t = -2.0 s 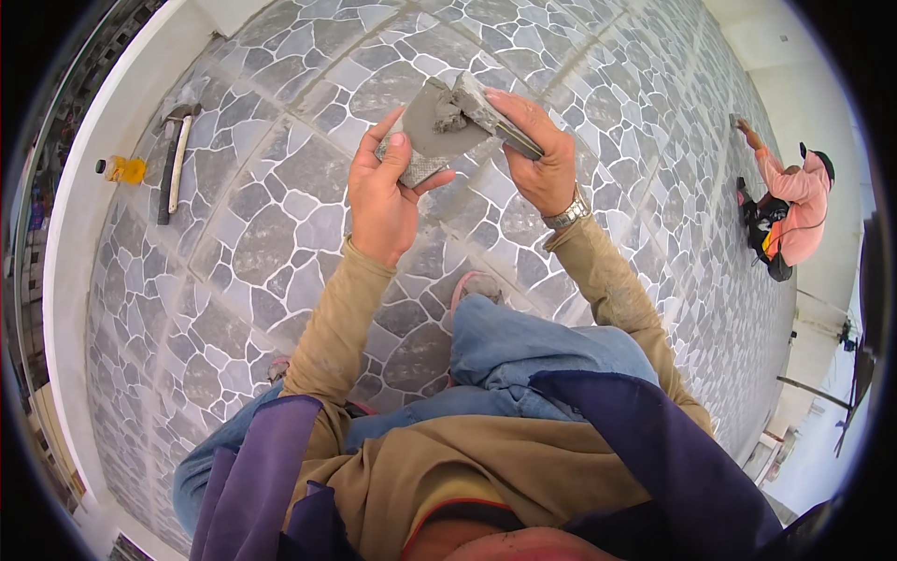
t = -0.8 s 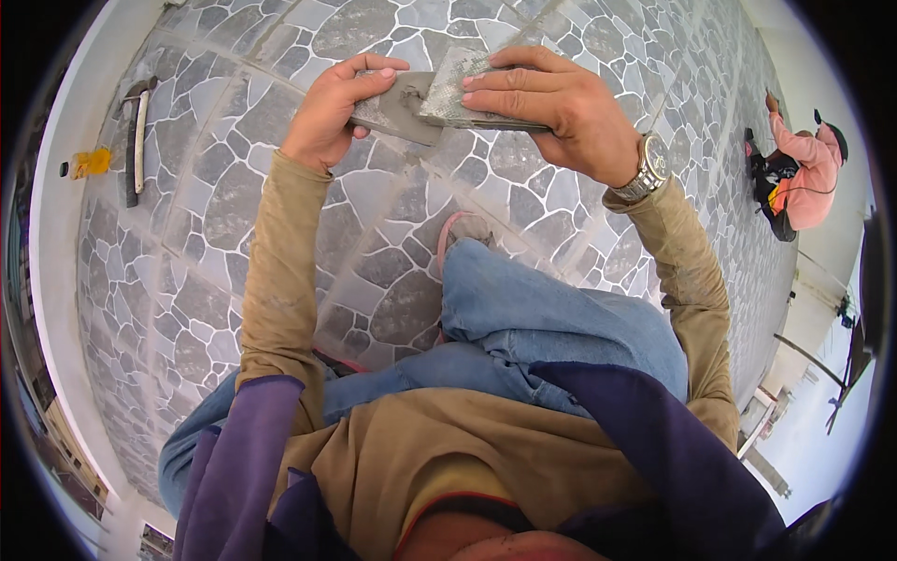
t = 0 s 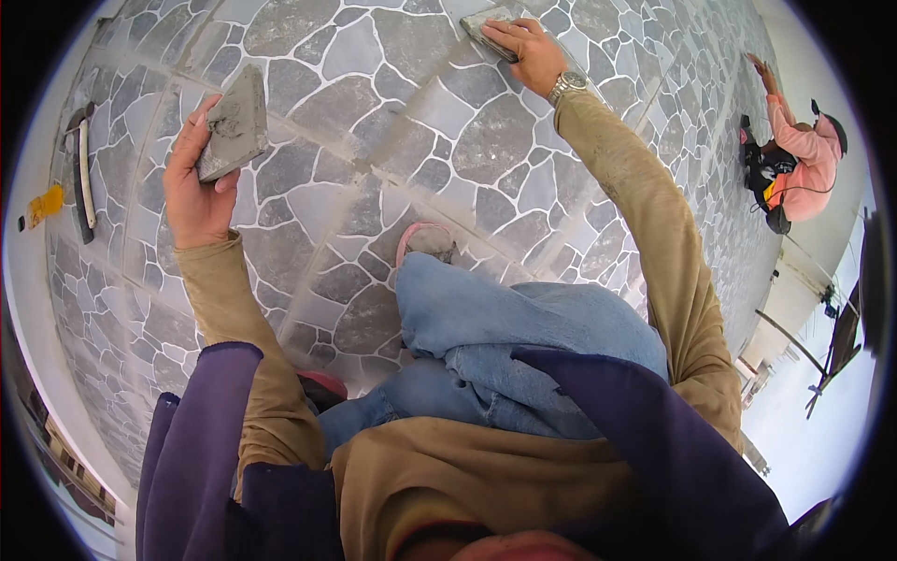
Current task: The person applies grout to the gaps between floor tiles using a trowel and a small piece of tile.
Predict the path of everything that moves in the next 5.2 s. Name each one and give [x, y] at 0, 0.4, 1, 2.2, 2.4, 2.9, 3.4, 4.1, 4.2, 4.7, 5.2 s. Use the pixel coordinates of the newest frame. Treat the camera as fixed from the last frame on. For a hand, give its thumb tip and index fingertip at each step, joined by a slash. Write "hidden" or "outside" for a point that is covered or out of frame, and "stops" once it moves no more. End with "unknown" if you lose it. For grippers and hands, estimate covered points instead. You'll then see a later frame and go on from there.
flat grey scraper plate with patterned grip: [235, 126] [225, 115] [191, 118] [180, 131] [195, 114] [162, 100] [183, 108] [150, 125] [155, 130] [154, 147] [140, 142]
grout trowel with dark grip: [489, 31] [498, 17] [457, 99] [498, 26] outside outside outside [465, 54] [477, 41] [357, 178] [495, 83]
left hand: [194, 133]/[213, 100] [186, 126]/[205, 94] [155, 133]/[172, 99] [152, 139]/[168, 105] [159, 126]/[177, 94] [127, 126]/[142, 100] [145, 130]/[160, 106] [119, 143]/[133, 116] [124, 144]/[138, 118] [125, 119]/[143, 93] [109, 148]/[123, 119]
right hand: [515, 57]/[481, 28] [519, 36]/[500, 18] [487, 111]/[449, 82] [528, 36]/[506, 15] [543, 13]/outside [535, 15]/outside [533, 10]/outside [478, 71]/[459, 49] [491, 55]/[475, 33] [376, 194]/[369, 178] [500, 100]/[487, 64]

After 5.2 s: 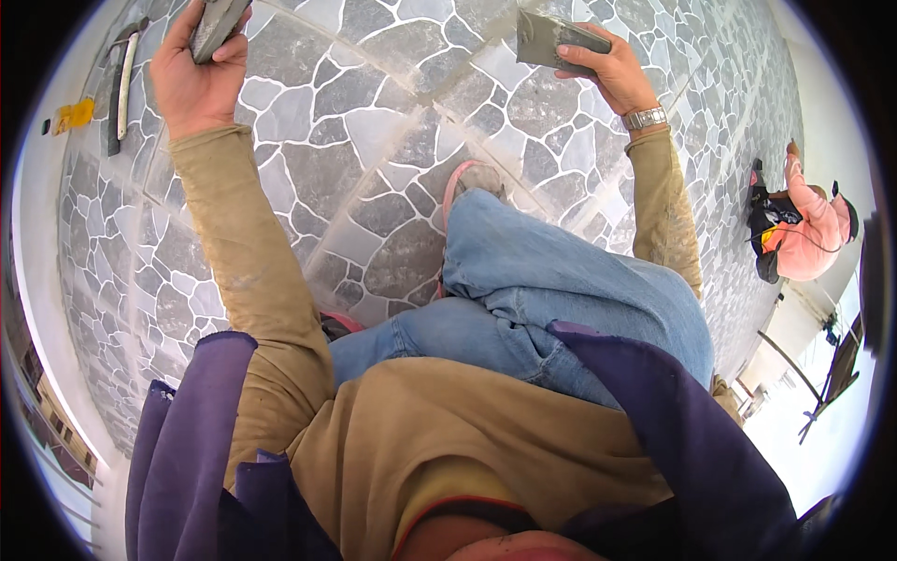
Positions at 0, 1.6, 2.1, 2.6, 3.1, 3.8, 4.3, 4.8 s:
flat grey scraper plate with patterned grip: [219, 25] hidden hidden outside [747, 137] [778, 293] [680, 407] [646, 399]
grout trowel with dark grip: [556, 42] [431, 124] [694, 235] [806, 294] [845, 326] [784, 327] [664, 436] [626, 415]
right hand: [560, 55]/[549, 26] [459, 137]/[428, 114] [699, 249]/[712, 222] [843, 304]/[842, 295] [839, 328]/[845, 317] [777, 328]/[786, 327] [660, 436]/[669, 435] [629, 424]/[630, 415]

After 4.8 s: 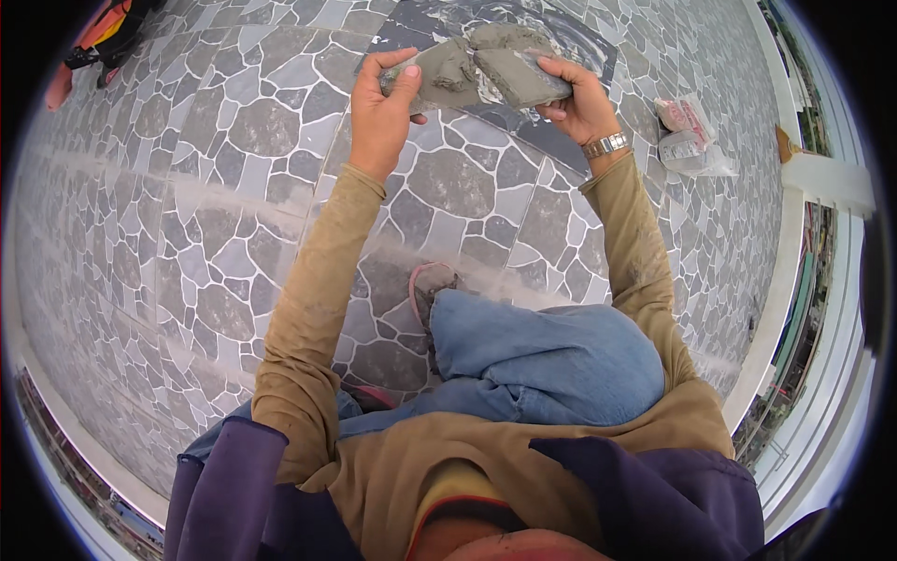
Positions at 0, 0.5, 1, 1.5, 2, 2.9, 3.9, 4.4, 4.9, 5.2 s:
flat grey scraper plate with patterned grip: [437, 77] [490, 101] [481, 55] [490, 51] [475, 95] [470, 53] [460, 76] [426, 86] [442, 128] [372, 151]
grout trowel with dark grip: [523, 74] [545, 76] [550, 88] [542, 77] [538, 72] [532, 66] [518, 62] [508, 94] [536, 59] [546, 47]
left hand: [418, 67]/[415, 55] [476, 85]/[477, 75] [456, 48]/[456, 40] [487, 50]/[492, 32] [463, 99]/[468, 78] [466, 66]/[456, 39] [450, 89]/[450, 65] [418, 96]/[410, 76] [436, 135]/[434, 106] [359, 149]/[362, 125]
right hand: [546, 60]/[524, 56] [556, 66]/[551, 63] [559, 105]/[555, 80] [546, 80]/[561, 63] [582, 8]/outside [552, 60]/[538, 59] [534, 49]/[527, 50] [519, 97]/[521, 71] outside [558, 46]/[565, 31]

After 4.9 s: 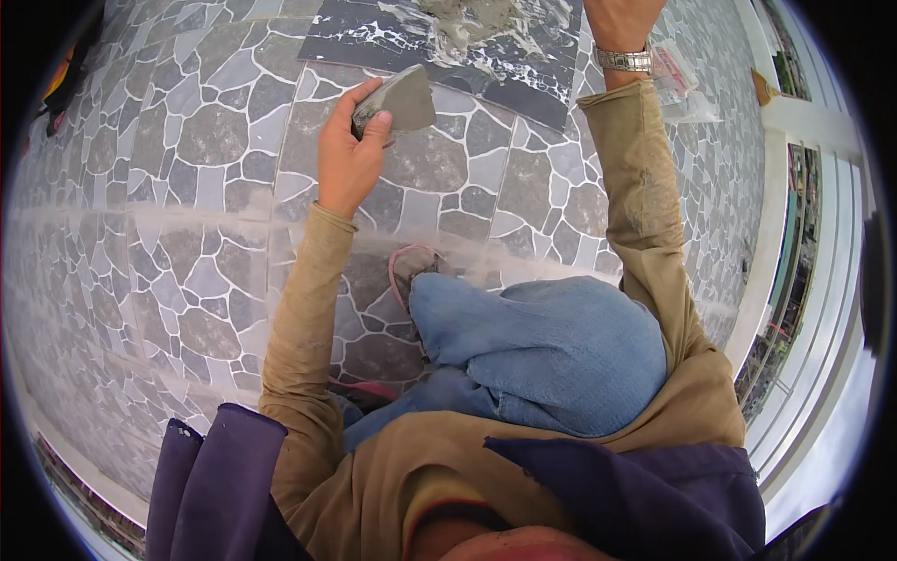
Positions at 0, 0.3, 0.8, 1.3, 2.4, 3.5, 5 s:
flat grey scraper plate with patterned grip: [398, 104] [324, 141] [170, 312] [140, 357] [136, 360] [129, 347] [134, 329]
grout trowel with dark grip: [498, 16] [508, 3] outside [472, 14] outside [449, 11] [447, 5]
left hand: [392, 112]/[386, 80] [307, 142]/[308, 114] [154, 324]/[151, 301] [126, 369]/[121, 350] [123, 373]/[118, 354] [113, 361]/[107, 341] [114, 338]/[111, 314]
right hand: outside [522, 1]/outside [493, 7]/outside [492, 13]/[480, 11] outside [472, 10]/[462, 6] [470, 10]/[462, 0]

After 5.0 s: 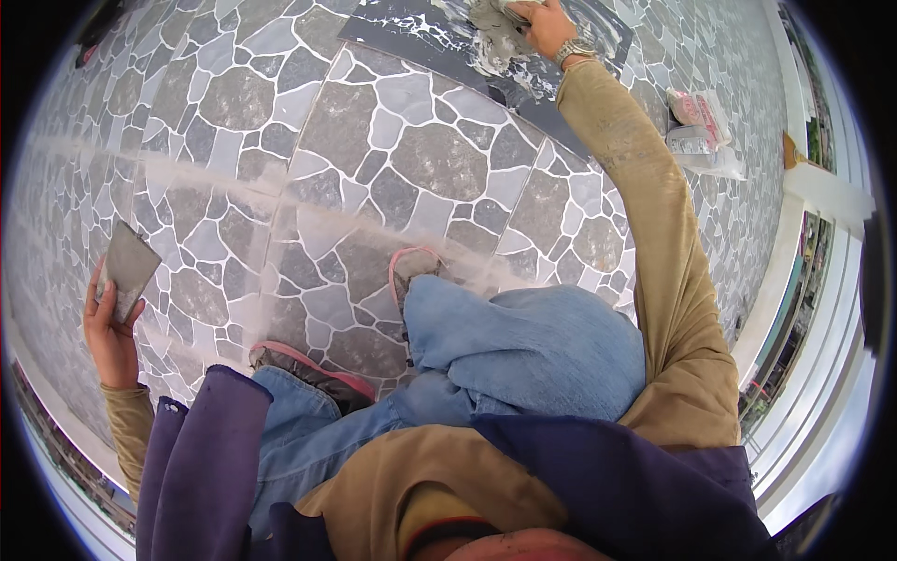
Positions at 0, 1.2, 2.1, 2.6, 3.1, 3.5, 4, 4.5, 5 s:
flat grey scraper plate with patterned grip: [128, 268] [455, 23] [423, 78] [529, 16] [504, 23] [470, 17] [470, 27] [367, 51] [153, 189]
grout trowel with dark grip: [516, 11] [549, 26] [576, 35] [603, 15] [577, 21] [596, 12] [563, 27] outside [161, 123]
left hand: [106, 273]/[108, 247] [416, 20]/[435, 7] [378, 86]/[399, 74] [498, 4]/[517, 6] [467, 6]/outside [430, 4]/outside [440, 15]/[455, 5] [328, 58]/[356, 40] [137, 236]/[142, 193]
right hand: [538, 22]/[532, 10] [569, 51]/[554, 9] [584, 43]/[561, 29] [603, 31]/[609, 6] [596, 31]/[574, 2] [622, 4]/outside [578, 9]/[560, 10] outside [187, 117]/[132, 132]

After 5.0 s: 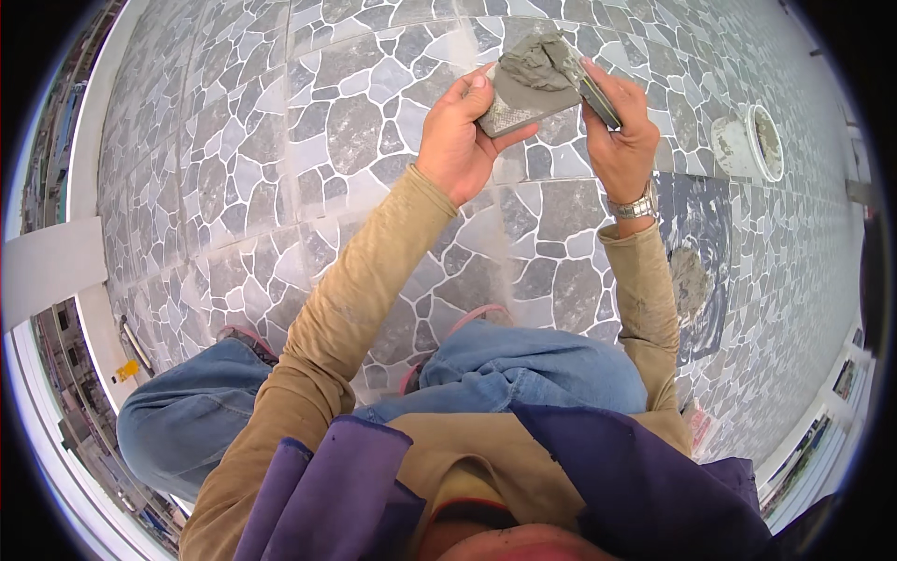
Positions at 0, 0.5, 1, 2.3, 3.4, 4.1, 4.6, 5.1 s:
flat grey scraper plate with patterned grip: [527, 87] [301, 51] [150, 109] [181, 202] [112, 275] [146, 255] [124, 275] [120, 292]
grout trowel with dark grip: [590, 88] [409, 14] [182, 21] [149, 149] [185, 228] [135, 239] [188, 95] [185, 134]
left hand: [482, 77]/[508, 68] [253, 61]/[292, 33] [142, 119]/[154, 90] [166, 214]/[177, 201] [96, 279]/[108, 268] [127, 253]/[143, 245] [111, 287]/[119, 276] [110, 295]/[116, 284]
right hand: [590, 107]/[589, 66] outside [157, 1]/outside [152, 138]/[139, 151] [189, 217]/[186, 219] [150, 222]/[130, 245] [186, 105]/[188, 99] [193, 131]/[193, 128]

